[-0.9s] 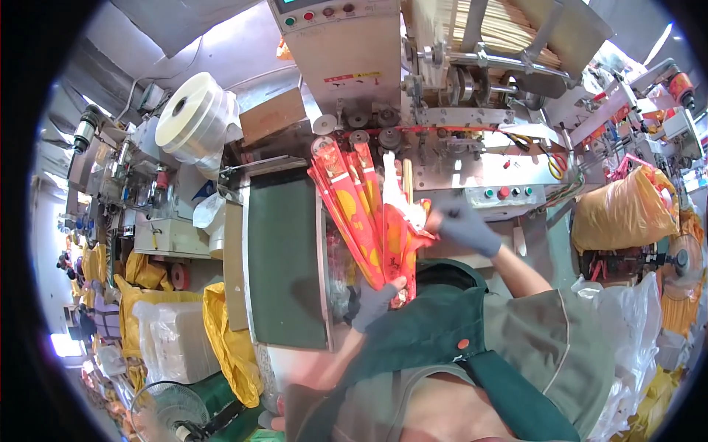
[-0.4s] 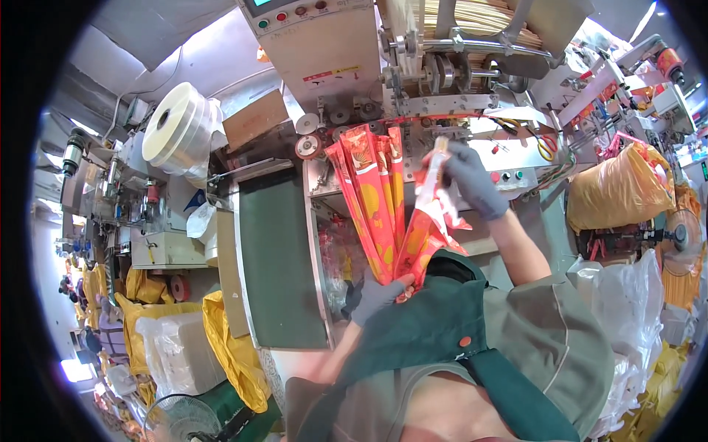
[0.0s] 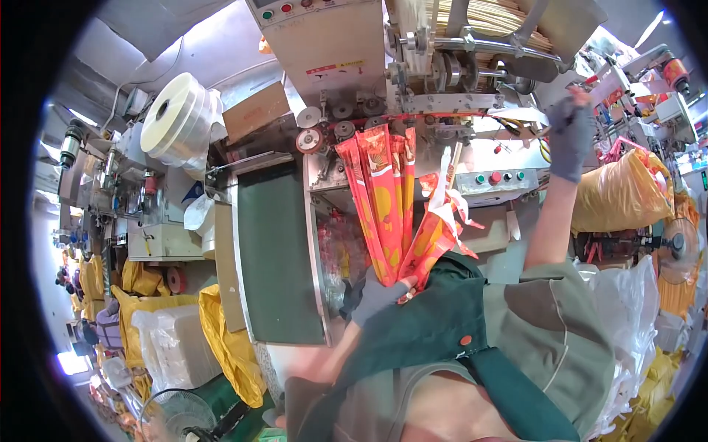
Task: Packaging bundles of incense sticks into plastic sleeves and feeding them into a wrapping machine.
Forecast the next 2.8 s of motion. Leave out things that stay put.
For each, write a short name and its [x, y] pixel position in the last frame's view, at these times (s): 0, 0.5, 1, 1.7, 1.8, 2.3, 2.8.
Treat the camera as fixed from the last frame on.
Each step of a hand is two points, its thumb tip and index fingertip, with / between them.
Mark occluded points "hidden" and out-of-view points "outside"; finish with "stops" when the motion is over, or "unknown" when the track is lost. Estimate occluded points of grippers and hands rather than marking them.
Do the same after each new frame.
bunch of red and yellow plastic sleeves with sticks: [396, 215] [406, 214] [430, 210] [399, 218] [398, 219] [392, 225] [391, 222]
left hand: [414, 280]/[410, 263] [416, 281]/[406, 259] [426, 280]/[422, 256] [418, 286]/[409, 259] [415, 288]/[405, 262] [407, 297]/[400, 272] [407, 293]/[401, 266]
right hand: [564, 103]/[552, 103] [459, 165]/[461, 171] [467, 142]/[465, 148] [449, 208]/[441, 195] [460, 185]/[446, 182] [433, 194]/[420, 202] [434, 194]/[419, 191]

